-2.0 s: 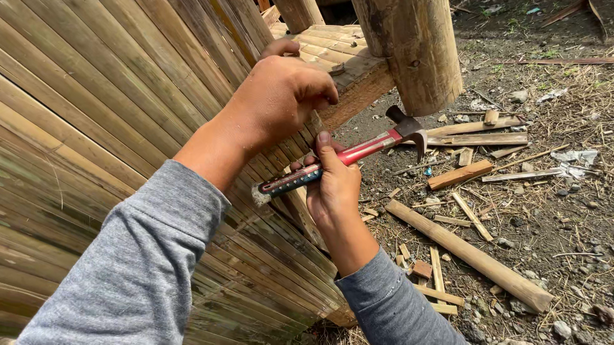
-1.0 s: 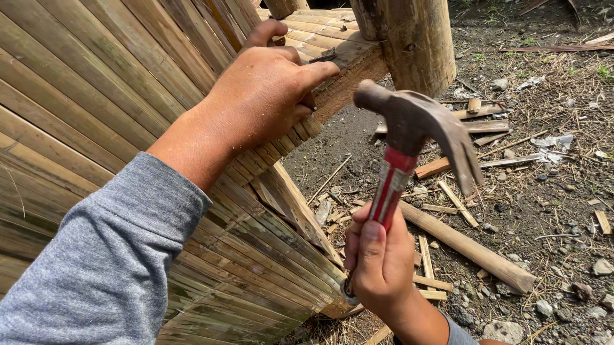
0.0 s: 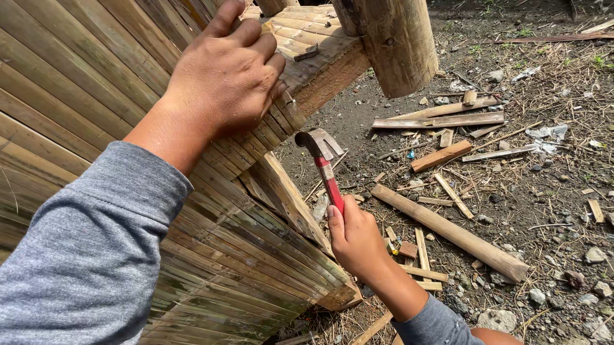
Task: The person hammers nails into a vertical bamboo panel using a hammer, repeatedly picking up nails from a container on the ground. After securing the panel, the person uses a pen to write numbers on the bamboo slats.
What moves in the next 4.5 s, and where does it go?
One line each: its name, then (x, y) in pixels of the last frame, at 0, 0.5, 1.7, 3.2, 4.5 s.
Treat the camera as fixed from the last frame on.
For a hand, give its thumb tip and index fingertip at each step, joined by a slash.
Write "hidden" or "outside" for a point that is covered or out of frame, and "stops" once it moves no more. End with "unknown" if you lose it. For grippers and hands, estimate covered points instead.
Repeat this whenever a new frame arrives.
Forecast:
red-handled claw hammer: (330, 182) (356, 161) (360, 158) (347, 238) outside
left hand: (283, 81)/(261, 66) (256, 67)/(258, 63) (259, 70)/(264, 75) (293, 147)/(288, 147) outside
right hand: (330, 208)/(336, 211) (353, 209)/(350, 207) (355, 197)/(343, 204) (342, 259)/(342, 270) outside

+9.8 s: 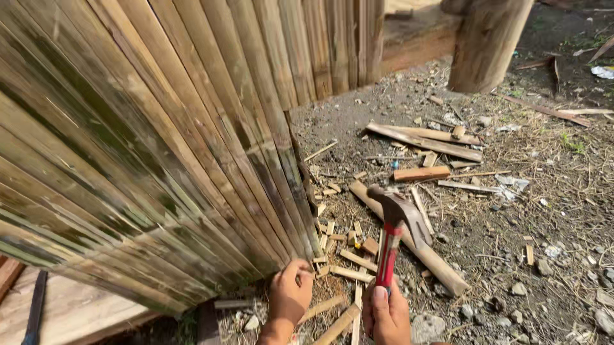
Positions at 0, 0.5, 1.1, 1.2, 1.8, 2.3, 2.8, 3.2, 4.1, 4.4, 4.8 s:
red-handled claw hammer: (390, 249) outside (358, 250) (382, 220) (392, 174) (462, 225) (381, 149) (378, 142) (374, 152) (374, 154) (400, 175)
left hand: (301, 273)/(304, 268) outside (284, 312)/(287, 303) (279, 258)/(281, 247) (350, 75)/(359, 76) (354, 76)/(360, 76) (356, 98)/(370, 36) (347, 94)/(363, 37) (323, 92)/(358, 36) (325, 88)/(357, 35) (320, 145)/(326, 105)
right hand: (378, 283)/(370, 285) outside (351, 294)/(344, 286) (370, 267)/(359, 258) (387, 226)/(369, 225) (407, 234)/(379, 222) (390, 222)/(369, 216) (375, 210)/(356, 214) (388, 226)/(365, 223) (376, 214)/(355, 219) (374, 225)/(356, 231)

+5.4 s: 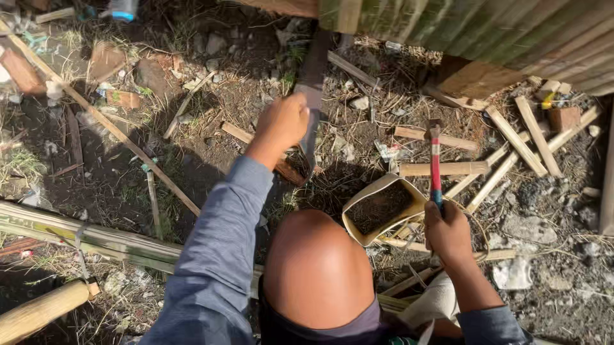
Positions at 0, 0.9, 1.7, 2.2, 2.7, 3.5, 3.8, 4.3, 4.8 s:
red-handled claw hammer: (436, 172) (420, 159) stops
hand saw with orange and black handle: (310, 101) (302, 120) (296, 191) hidden hidden hidden hidden hidden hidden
left hand: (309, 117)/(304, 114) (298, 164)/(290, 167) unknown
right hand: (429, 200)/(429, 213) (303, 180)/(303, 161) unknown

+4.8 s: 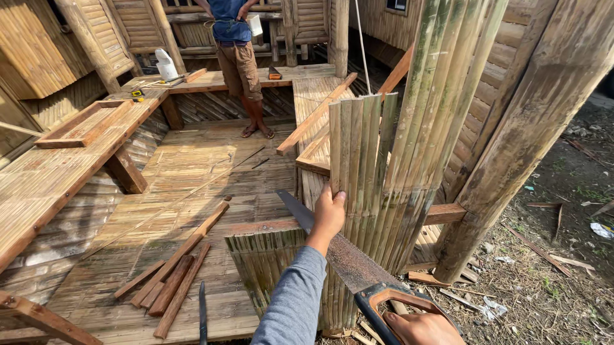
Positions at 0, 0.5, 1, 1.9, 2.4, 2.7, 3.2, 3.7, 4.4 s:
hand saw with orange and black handle: (355, 266) (367, 263) (369, 265) (327, 167) (335, 171) stops
blue and black pen: hidden hidden hidden hidden hidden (214, 140) (240, 253) (238, 230) (311, 224)
left hand: (342, 191)/(337, 180) (356, 207)/(343, 188) (358, 207)/(347, 184) (272, 239)/(274, 236) (252, 265)/(255, 266) (246, 266)/(250, 267) (245, 264)/(246, 262) (237, 245)/(240, 243) (302, 212)/(307, 215)
right hand: (397, 332)/(384, 314) (392, 335)/(382, 310) outside/(379, 308) (288, 177)/(298, 166) (239, 204)/(241, 196) (244, 235)/(245, 237) (249, 255)/(255, 257) (243, 248)/(245, 250) (310, 219)/(314, 220)

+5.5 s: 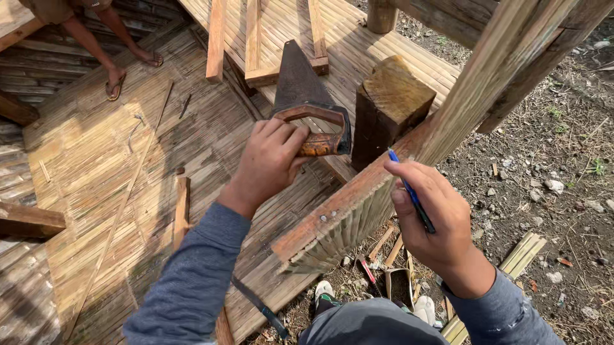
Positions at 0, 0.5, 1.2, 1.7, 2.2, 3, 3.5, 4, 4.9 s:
hand saw with orange and black handle: (302, 96) (353, 101) (341, 80) (341, 80) (341, 80) (341, 80) (341, 80) (341, 80) hidden
blue and black pen: (411, 191) (367, 164) (492, 203) (539, 187) (532, 152) (517, 172) (453, 145) (428, 113) (418, 139)
left hand: (310, 160)/(307, 128) (337, 151)/(345, 139) (495, 184)/(511, 173) (520, 85)/(532, 83) (501, 87)/(511, 82) (481, 80)/(477, 70) (555, 37)/(562, 29) (564, 16)/(532, 25) (544, 20)/(535, 27)
right hand: (397, 191)/(396, 168) (336, 149)/(335, 132) (517, 185)/(511, 161) (594, 172)/(582, 154) (595, 134)/(577, 122) (586, 153)/(566, 143) (539, 122)/(537, 117) (544, 77)/(546, 77) (511, 88)/(519, 89)

